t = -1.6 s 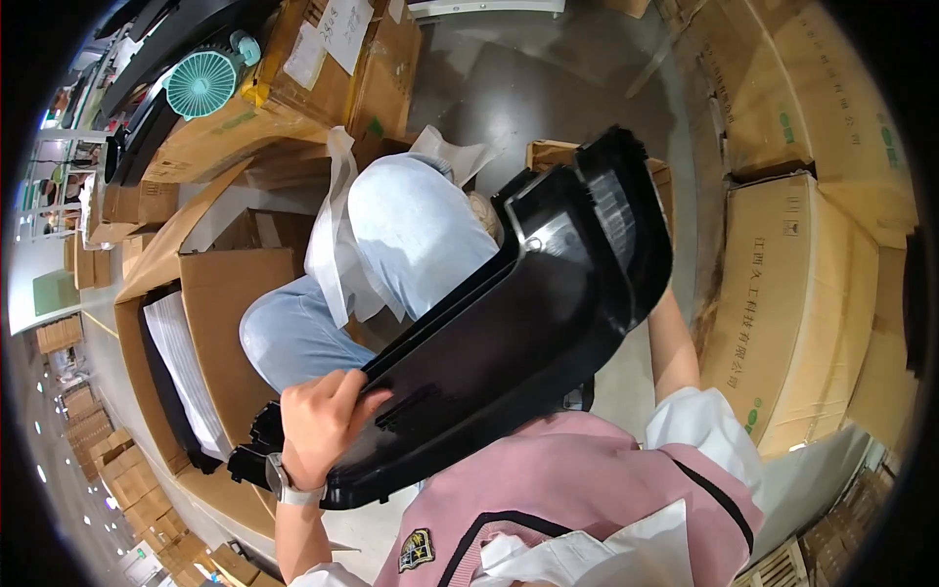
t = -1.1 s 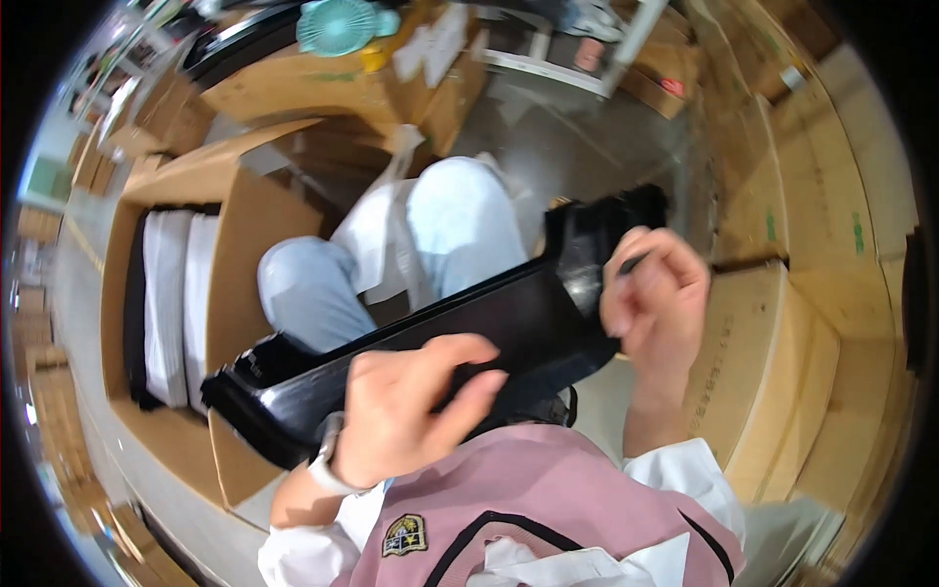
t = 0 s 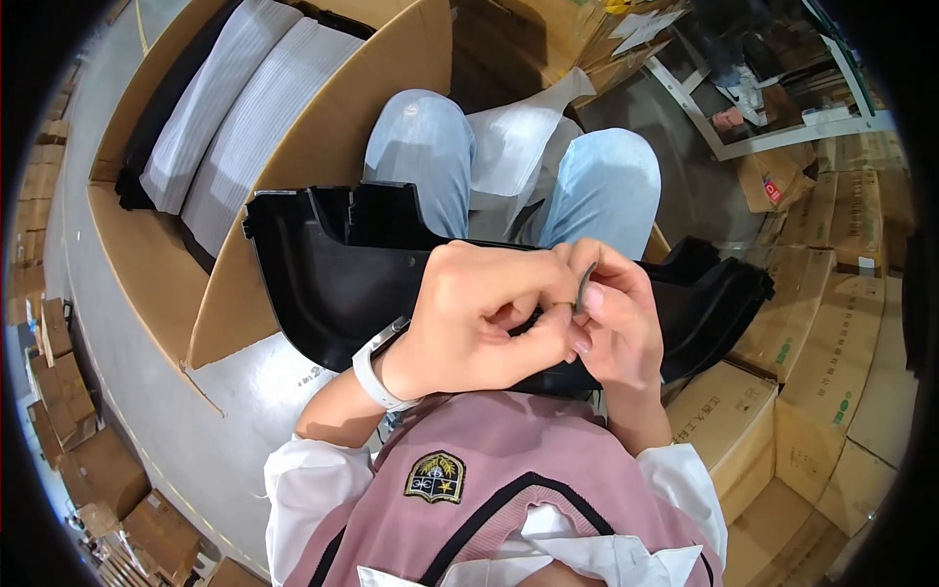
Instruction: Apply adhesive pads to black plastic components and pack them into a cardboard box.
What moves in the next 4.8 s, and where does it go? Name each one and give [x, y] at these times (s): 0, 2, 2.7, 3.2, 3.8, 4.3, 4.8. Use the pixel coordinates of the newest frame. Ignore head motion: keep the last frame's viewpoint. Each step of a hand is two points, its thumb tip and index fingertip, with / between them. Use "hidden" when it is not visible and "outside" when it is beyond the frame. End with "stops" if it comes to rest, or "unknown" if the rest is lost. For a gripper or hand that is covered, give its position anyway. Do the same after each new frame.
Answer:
stack of black plastic panels: [491, 301] [502, 317] [507, 314] [524, 310] [487, 293] [488, 311] [541, 287]
dark grey adhesive pad: [584, 286] [571, 323] [572, 324] hidden hidden hidden hidden
right hand: [586, 292]/[579, 290] [571, 339]/[578, 337] [585, 352]/[588, 341] [622, 282]/[635, 247] [558, 276]/[553, 243] [546, 277]/[557, 239] [576, 294]/[586, 243]

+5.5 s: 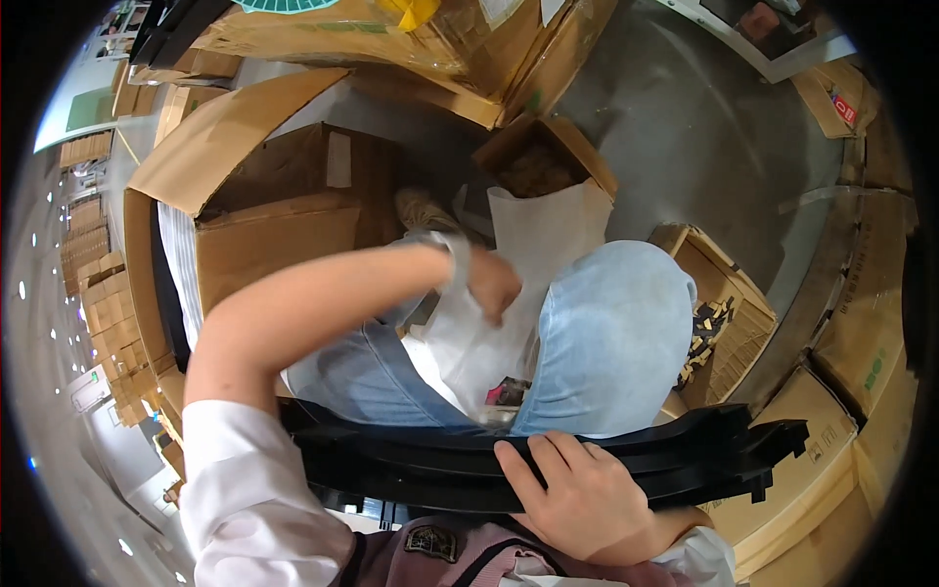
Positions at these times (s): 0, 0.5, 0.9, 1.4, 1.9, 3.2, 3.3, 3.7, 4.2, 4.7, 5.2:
stack of black plastic panels: [491, 470] [503, 464] [452, 485] [426, 531] [516, 443] hidden hidden hidden hidden hidden hidden
white ribbed foam sheets: [179, 271] [179, 271] [179, 271] [179, 271] [179, 271] [179, 271] [179, 271] [179, 271] [179, 271] [179, 271] [234, 307]
dark grey adhesive pad: hidden hidden hidden [515, 492] [598, 451] hidden hidden hidden hidden hidden hidden
left hand: [503, 314]/[497, 305] [533, 138]/[524, 140] [424, 326]/[424, 293] [356, 497]/[367, 443] [182, 447]/[190, 440] [512, 359]/[506, 347] [509, 351]/[502, 339] [499, 348]/[493, 340] [501, 353]/[494, 346] [418, 433]/[409, 422] [235, 320]/[196, 318]
right hand: [525, 501]/[512, 447] [524, 505]/[514, 444] [521, 486]/[522, 435] [508, 491]/[470, 423] [603, 486]/[601, 400] unknown

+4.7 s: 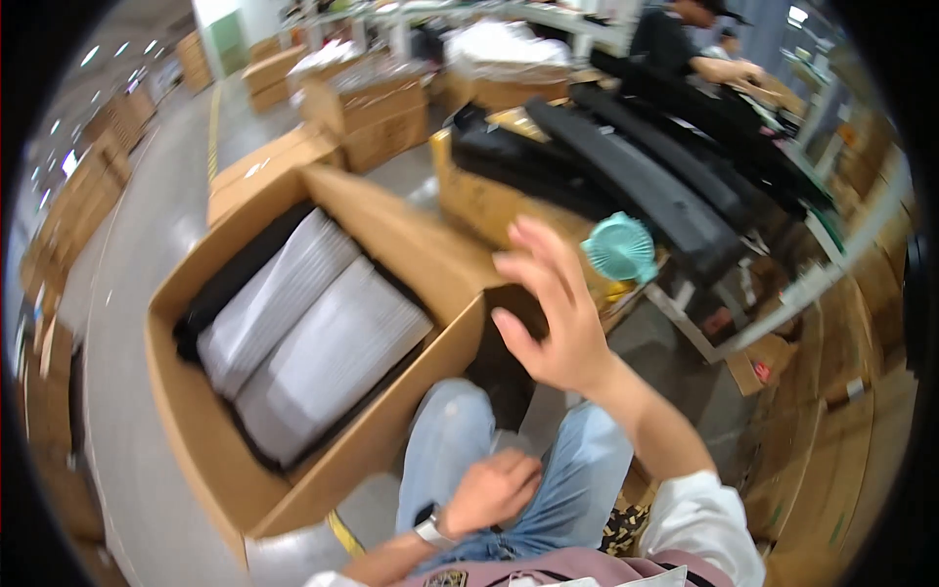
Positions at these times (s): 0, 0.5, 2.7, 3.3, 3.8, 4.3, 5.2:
black plastic panel: hidden hidden hidden [329, 379] [329, 379] [329, 379] [322, 335]
white ribbed foam sheets: [311, 335] [301, 342] [270, 473] [493, 414] [463, 472] [505, 484] [503, 480]
left hand: [532, 480]/[532, 470] [298, 350]/[261, 313] unknown
right hand: [510, 304]/[508, 259] [533, 385]/[539, 352] [307, 469]/[281, 413] [574, 371]/[587, 350] [504, 390]/[508, 375] [508, 457]/[509, 440] [495, 428]/[499, 415]

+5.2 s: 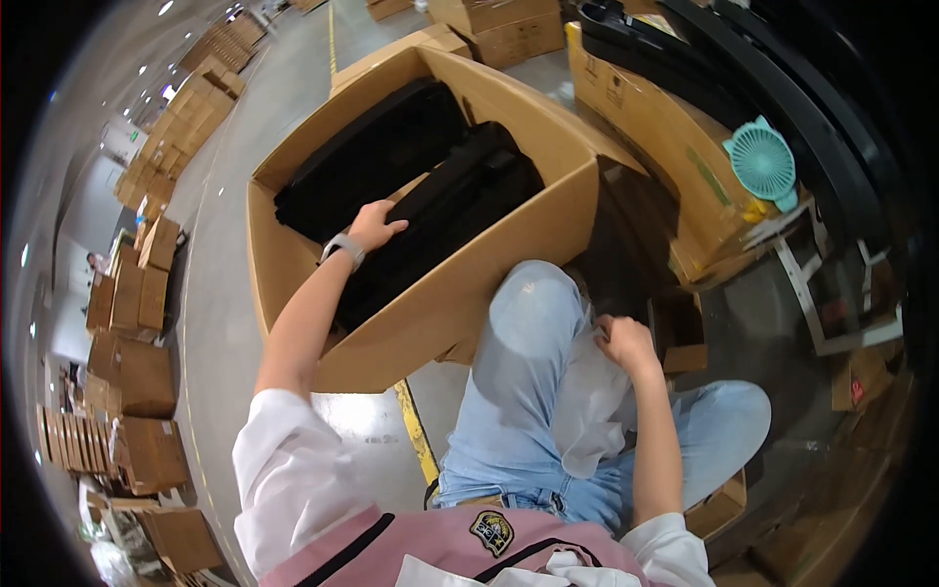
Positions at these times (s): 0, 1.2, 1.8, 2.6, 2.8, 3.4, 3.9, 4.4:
black plastic panel: [433, 208] [562, 475] [562, 471] [592, 463] [613, 469] [562, 437] stops
white ribbed foam sheets: [590, 399] [593, 359] stops
dark grey adhesive pad: hidden hidden hidden [727, 497] [757, 491] [634, 450] [628, 427] [644, 459]
left hand: [403, 224]/[395, 209] [497, 490]/[505, 485] [498, 479]/[506, 474] [512, 478]/[521, 469] [546, 497]/[556, 485] [628, 458]/[620, 465] [622, 436]/[615, 435] [547, 407]/[545, 412]
right hand: [598, 339]/[605, 326] [641, 452]/[642, 456] [640, 453]/[636, 454] [730, 493]/[723, 495] [760, 492]/[750, 495] [632, 459]/[649, 451] [626, 446]/[635, 422] [646, 473]/[649, 469]

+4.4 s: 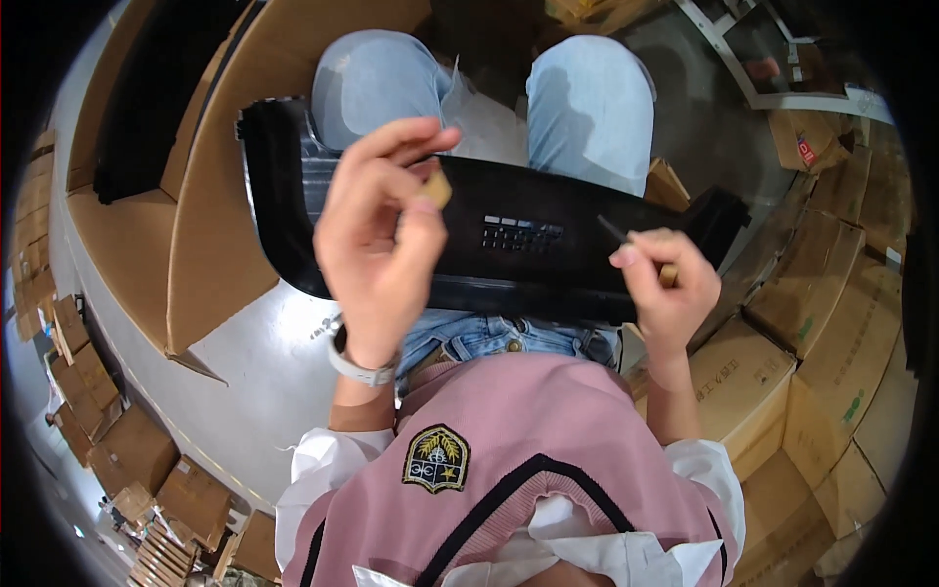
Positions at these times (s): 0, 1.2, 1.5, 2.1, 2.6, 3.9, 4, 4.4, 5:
black plastic panel: [491, 235] [495, 233] [479, 240] [473, 223] [465, 230] hidden hidden hidden hidden
black plastic panel: [215, 92] [215, 92] [215, 92] [268, 79] hidden [444, 251] stops
dark grey adhesive pad: [613, 230] [565, 246] [565, 257] hidden hidden hidden hidden hidden hidden
dark grey adhesive pad: [668, 274] hidden hidden hidden hidden [619, 249] [627, 229] [581, 224] [574, 229]
left hand: [435, 197]/[435, 206] [485, 230]/[468, 248] [332, 184]/[316, 207] [223, 101]/[215, 103] unknown
right hand: [624, 249]/[626, 242] [572, 275]/[571, 269] [591, 278]/[588, 267] [557, 232]/[554, 221] [506, 301]/[468, 283] [608, 245]/[635, 237] [606, 239]/[628, 238] [571, 245]/[590, 228] [570, 240]/[591, 220]

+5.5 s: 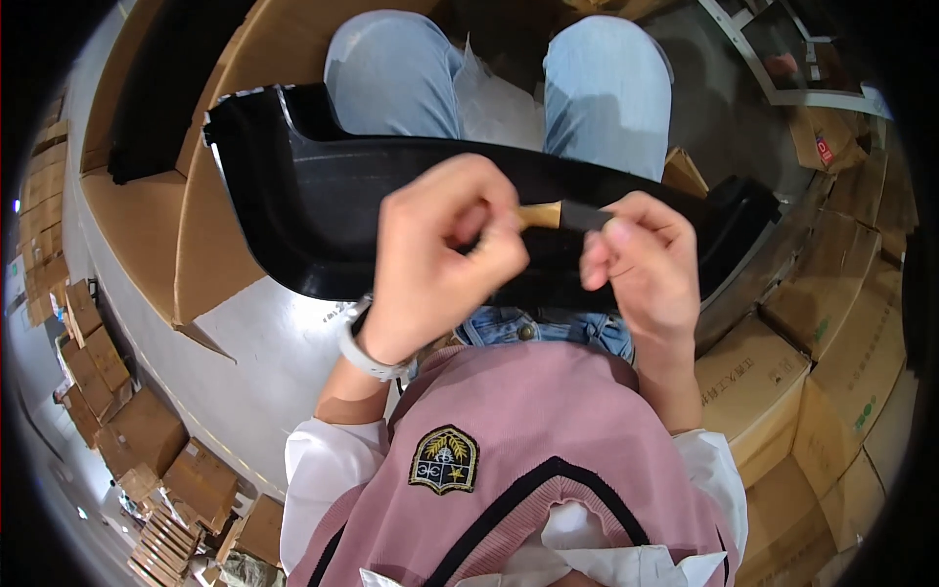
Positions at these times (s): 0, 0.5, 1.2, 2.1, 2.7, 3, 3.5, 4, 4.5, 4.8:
black plastic panel: [477, 220] [477, 220] [491, 226] [354, 241] outside [501, 235] [599, 294] hidden hidden hidden
black plastic panel: outside outside outside outside [256, 45] [119, 47] [599, 158] [600, 255] [648, 267] [570, 276]
dark grey adhesive pad: [584, 217] [587, 246] [580, 242] [583, 245] [584, 247] [548, 267] hidden hidden hidden hidden
yellow-backed adhesive pad: hidden hidden hidden hidden hidden hidden hidden hidden [780, 271] [753, 261]
yellow backing paper: [538, 216] [385, 189] [394, 191] hidden hidden hidden hidden hidden hidden hidden
left hand: [496, 219]/[488, 216] [362, 192]/[371, 197] [370, 195]/[380, 200] [117, 103]/[131, 140] [221, 75]/[218, 88] [71, 116]/[73, 114] [295, 180]/[238, 167] [512, 201]/[457, 185] [549, 188]/[522, 174] [677, 351]/[690, 332]
right hand: [621, 223]/[607, 216] [592, 266]/[600, 267] [581, 259]/[587, 262] [550, 227]/[551, 220] [806, 183]/[795, 180] [752, 229]/[749, 227] [626, 214]/[623, 215] [628, 218]/[624, 217] [787, 279]/[791, 265] [771, 273]/[779, 255]

